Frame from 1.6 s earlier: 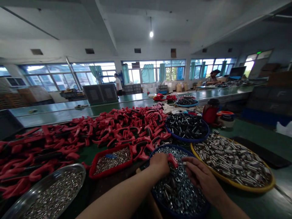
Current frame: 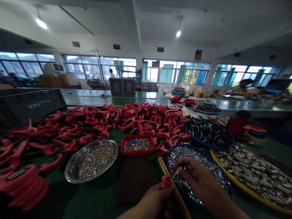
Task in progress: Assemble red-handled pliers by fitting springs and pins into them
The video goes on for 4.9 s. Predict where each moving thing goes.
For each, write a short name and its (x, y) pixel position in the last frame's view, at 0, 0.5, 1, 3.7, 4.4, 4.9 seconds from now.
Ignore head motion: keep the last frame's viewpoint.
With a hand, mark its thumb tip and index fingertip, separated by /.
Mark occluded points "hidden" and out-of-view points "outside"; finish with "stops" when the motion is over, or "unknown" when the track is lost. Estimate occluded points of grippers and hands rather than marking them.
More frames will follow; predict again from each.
red and black plier handle with socket: (166, 189) (161, 189) (160, 191) (131, 168) stops
metal coil spring: (177, 172) (167, 173) (169, 174) (131, 159) stops
left hand: (176, 183)/(174, 189) (172, 186)/(169, 191) (171, 192)/(171, 192) (130, 159)/(135, 168) unknown
right hand: (179, 168)/(175, 167) (170, 173)/(165, 171) (167, 174)/(165, 175) (134, 145)/(135, 143) (188, 128)/(189, 126) (185, 126)/(187, 124)

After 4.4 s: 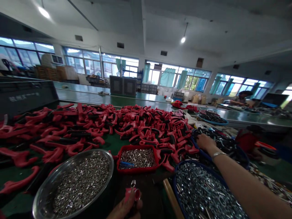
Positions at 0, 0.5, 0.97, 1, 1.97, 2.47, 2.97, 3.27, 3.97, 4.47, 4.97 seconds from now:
red and black plier handle with socket: (132, 202) (133, 203) (134, 207) (134, 208) outside outside (131, 214) (135, 217) (129, 215) outside (131, 201)
metal coil spring: (132, 186) (133, 186) (136, 189) (136, 190) (134, 194) (130, 191) (136, 187) (135, 186) (134, 192) (147, 204) (156, 202)
bolt with black knob: hidden hidden (183, 152) (179, 156) hidden hidden (149, 215) (152, 212) (147, 211) hidden hidden
right hand: (196, 141)/(197, 138) (193, 138)/(195, 135) (184, 150)/(184, 144) (181, 155)/(180, 146) unknown

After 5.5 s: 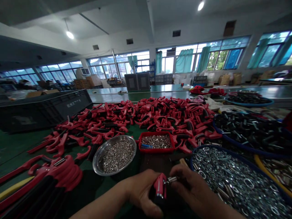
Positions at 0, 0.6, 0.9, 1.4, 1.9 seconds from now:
red and black plier handle with socket: (159, 190) (159, 203) (154, 179) (157, 189) (156, 200)
metal coil spring: (172, 179) (176, 188) (175, 171) (172, 184) (174, 189)
left hand: outside/(160, 195) (158, 194)/(159, 218) (157, 202)/(148, 178) (159, 205)/(154, 204) (152, 198)/(155, 217)
right hand: (173, 182)/(170, 181) (174, 192)/(175, 188) (179, 174)/(175, 174) (172, 184)/(170, 185) (172, 193)/(173, 193)

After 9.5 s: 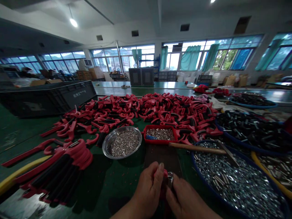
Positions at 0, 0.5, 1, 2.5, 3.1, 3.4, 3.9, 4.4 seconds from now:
red and black plier handle with socket: (165, 192) (165, 195) (164, 176) (159, 170) (161, 170) stops
red plier handle with curved jaw: (164, 176) (164, 177) (161, 155) (158, 158) (162, 155) stops
metal coil spring: (170, 178) (166, 175) (167, 160) (169, 162) stops
left hand: (164, 166)/(165, 179) (162, 163)/(165, 176) (174, 194)/(159, 150) (157, 130)/(157, 130) (163, 157)/(162, 156) (162, 156)/(160, 155) (163, 158)/(161, 157) (166, 192)/(162, 159)
right hand: (167, 185)/(159, 180) (163, 185)/(157, 185) (165, 158)/(160, 159) (167, 134)/(165, 136) (185, 172)/(179, 172) (185, 163)/(178, 155) (176, 156)/(175, 158) (174, 156)/(172, 159)

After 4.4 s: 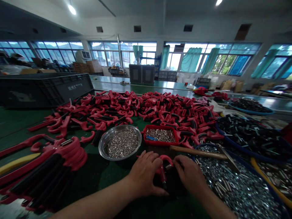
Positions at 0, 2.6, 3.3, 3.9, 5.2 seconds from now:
red and black plier handle with socket: (162, 176) (162, 177) (160, 176) (155, 165) (155, 161)
red plier handle with curved jaw: (162, 159) (160, 160) (161, 165) (166, 174) (165, 173)
metal coil spring: (168, 167) hidden (170, 171) (164, 159) (164, 160)
wooden-handled hammer: (204, 153) hidden (236, 168) stops
small blue-handled tool: (151, 139) (151, 139) (151, 139) (151, 139) (176, 125)
left hand: (167, 200)/(163, 162) (168, 196)/(161, 157) (156, 181)/(165, 169) (155, 163)/(150, 162) (156, 161)/(154, 151)

